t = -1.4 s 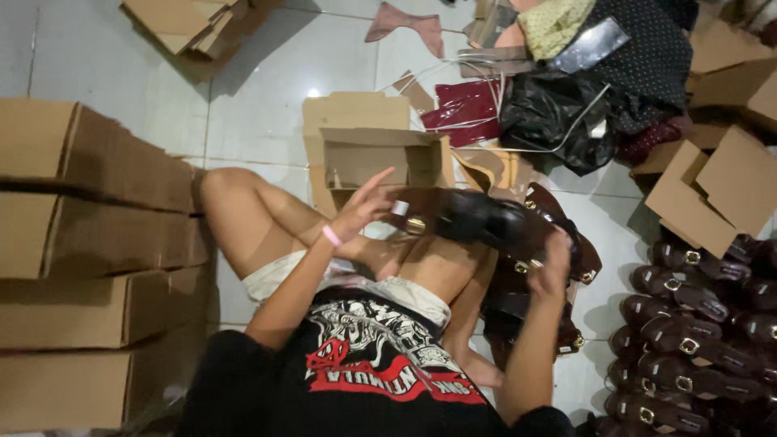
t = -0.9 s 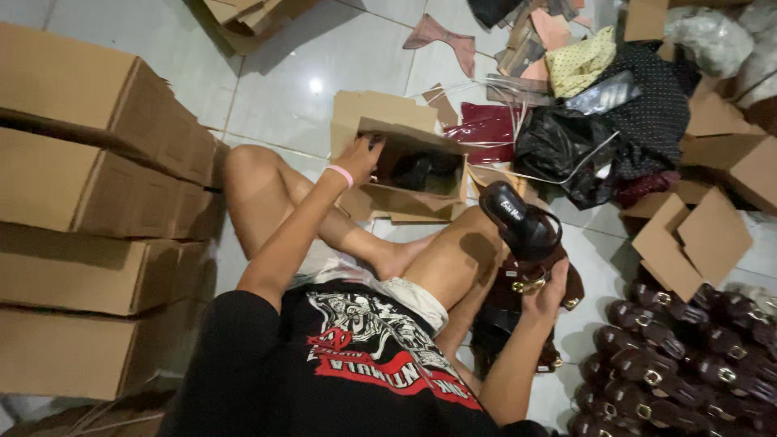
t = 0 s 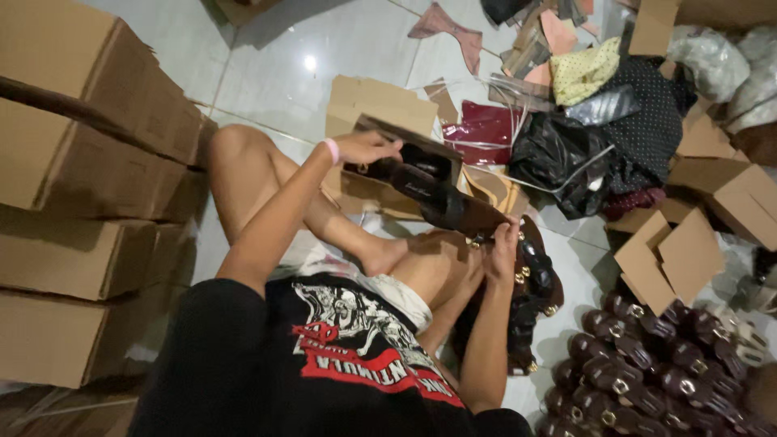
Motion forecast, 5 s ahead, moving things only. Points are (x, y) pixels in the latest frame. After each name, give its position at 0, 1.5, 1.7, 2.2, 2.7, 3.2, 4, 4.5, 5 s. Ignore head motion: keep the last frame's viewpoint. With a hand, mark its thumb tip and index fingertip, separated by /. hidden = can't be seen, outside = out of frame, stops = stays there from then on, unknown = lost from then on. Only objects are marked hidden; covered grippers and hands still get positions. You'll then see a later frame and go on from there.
brown cardboard shoe box: (398, 170) (402, 166) (403, 165) (399, 167) (400, 162) (395, 151) (405, 163) stops
dark sandal with gold buckle: (459, 209) (398, 167) (400, 168) (396, 170) (396, 164) (397, 163) hidden hidden hidden
left hand: (395, 157)/(391, 160) (351, 160)/(365, 146) (348, 170)/(361, 149) (341, 164)/(345, 130) (360, 179)/(350, 130) (361, 172)/(351, 125) (379, 181)/(383, 176) (366, 190)/(380, 181) (372, 190)/(379, 183)
right hand: (505, 220)/(503, 213) (431, 189)/(432, 164) (436, 189)/(440, 170) (441, 198)/(446, 170) (431, 185)/(444, 166) (393, 113)/(390, 77) (426, 198)/(406, 173) (434, 209)/(421, 188) (440, 213)/(420, 190)

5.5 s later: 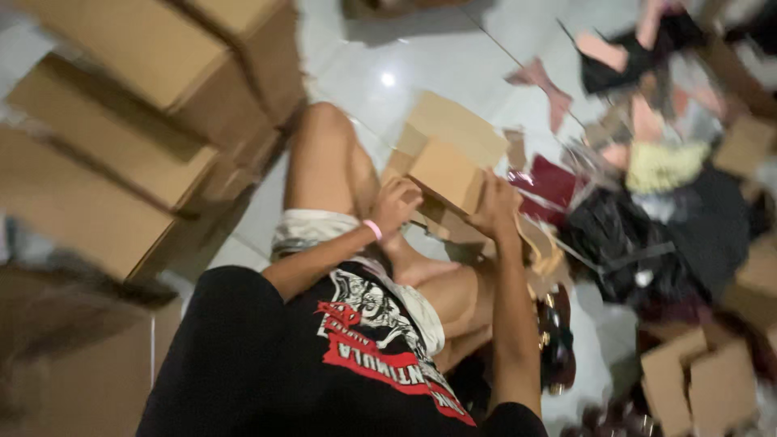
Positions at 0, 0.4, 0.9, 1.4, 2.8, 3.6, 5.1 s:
brown cardboard shoe box: (447, 180) (337, 161) (130, 106) (108, 135) stops
brown cardboard shoe box: hidden (431, 180) (431, 180) (458, 176) (463, 192) stops
left hand: (420, 200)/(417, 186) (344, 207)/(283, 163) (99, 141)/(93, 122) (422, 198)/(435, 183) (416, 194)/(428, 180) (419, 186)/(435, 172) (344, 123)/(351, 114)
right hand: (466, 217)/(490, 171) (368, 255)/(403, 204) (380, 224)/(379, 210) (412, 238)/(415, 229) (464, 213)/(470, 211) (479, 219)/(471, 216) (587, 390)/(590, 408)

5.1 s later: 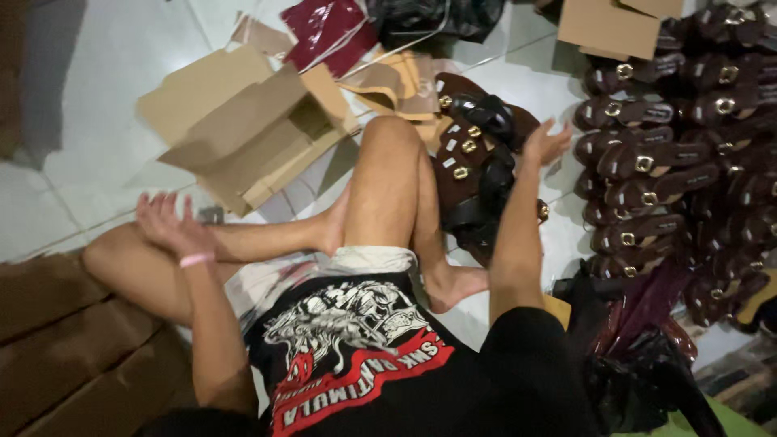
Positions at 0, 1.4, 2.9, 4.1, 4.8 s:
brown cardboard shoe box: (257, 140) (257, 140) (259, 107) (243, 119) (263, 119)
dark sandal with gold buckle: (467, 103) (298, 125) hidden hidden hidden
dark sandal with gold buckle: (507, 124) (430, 91) (283, 112) (270, 117) (272, 125)
left hand: (143, 209)/(141, 194) (247, 153)/(239, 132) (250, 153)/(251, 127) (216, 135)/(183, 103) (231, 161)/(203, 126)
right hand: (555, 106)/(575, 112) (485, 75)/(464, 67) (341, 100)/(332, 85) (330, 110)/(317, 68) (330, 127)/(317, 90)

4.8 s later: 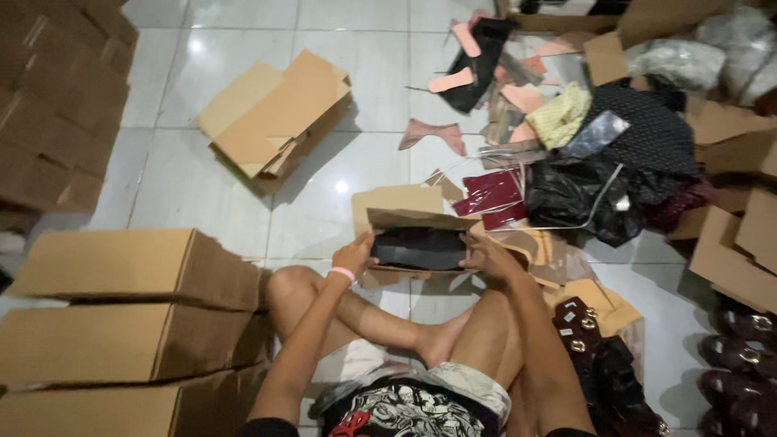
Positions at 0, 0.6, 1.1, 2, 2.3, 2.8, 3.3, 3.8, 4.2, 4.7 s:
brown cardboard shoe box: (421, 243) (422, 241) (413, 239) (426, 244) (423, 240) (425, 244) (410, 243) (297, 328) outside outside
left hand: (376, 260)/(371, 230) (390, 265)/(374, 230) (391, 258)/(373, 229) (404, 266)/(406, 262) (404, 268)/(405, 261) (399, 270)/(405, 255) (411, 276)/(383, 266) (304, 348)/(266, 322) outside outside
right hand: (461, 267)/(462, 238) (446, 256)/(463, 228) (401, 220)/(397, 182) (447, 267)/(425, 251) (450, 269)/(435, 260) (453, 271)/(434, 261) (421, 259)/(422, 215) (405, 284)/(415, 250) (283, 418)/(266, 390) outside/(253, 419)

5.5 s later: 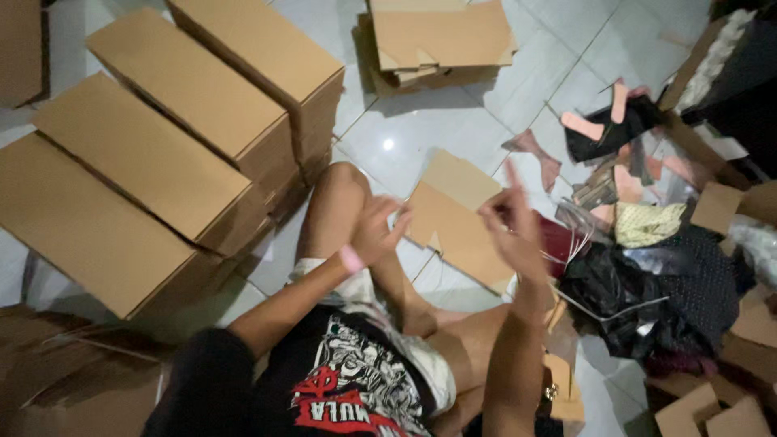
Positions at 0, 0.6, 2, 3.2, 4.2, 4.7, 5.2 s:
brown cardboard shoe box: (459, 218) (467, 225) (466, 239) (462, 238) (469, 237) stops
left hand: (406, 222)/(410, 210) (423, 236)/(425, 238) (434, 233)/(440, 226) (441, 232)/(443, 202) (429, 198)/(425, 183) (384, 197)/(379, 182) (385, 222)/(384, 205)
right hand: (486, 218)/(507, 176) (404, 293)/(406, 279) (483, 263)/(495, 252) (481, 256)/(512, 245) (465, 296)/(494, 292) outside outside

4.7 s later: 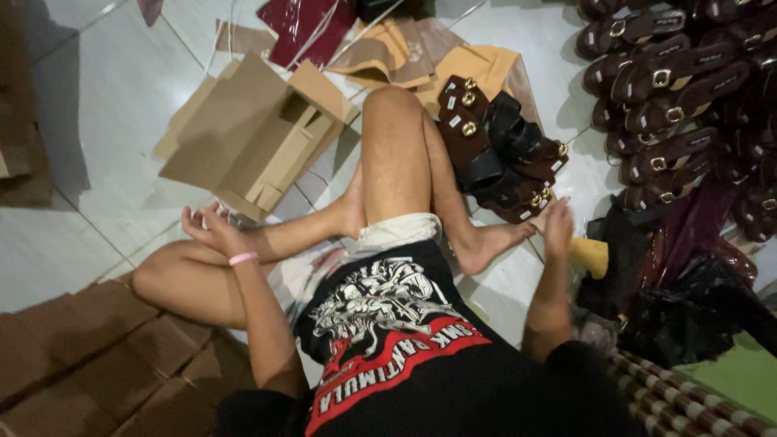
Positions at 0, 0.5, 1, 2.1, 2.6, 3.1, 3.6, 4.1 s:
brown cardboard shoe box: (253, 136) (253, 136) (253, 136) (253, 136) (253, 136) (253, 136) (253, 136) (234, 133)
dark sandal with gold buckle: (467, 136) (467, 136) (491, 132) (268, 137) (281, 126) (279, 127) (270, 143) (249, 170)
dark sandal with gold buckle: (510, 192) (498, 194) (499, 198) (422, 69) (390, 93) (332, 95) (310, 98) (247, 141)
left hand: (196, 205)/(177, 203) (229, 209)/(207, 206) (337, 215)/(334, 208) (223, 158)/(217, 144) (255, 159)/(251, 152) (257, 138)/(258, 140) (239, 153)/(237, 140) (237, 169)/(237, 171)
right hand: (557, 191)/(547, 200) (505, 195)/(521, 181) (510, 202)/(509, 181) (503, 78)/(488, 61) (471, 74)/(456, 65) (416, 59)/(405, 60) (381, 66)/(380, 27) (307, 107)/(298, 91)

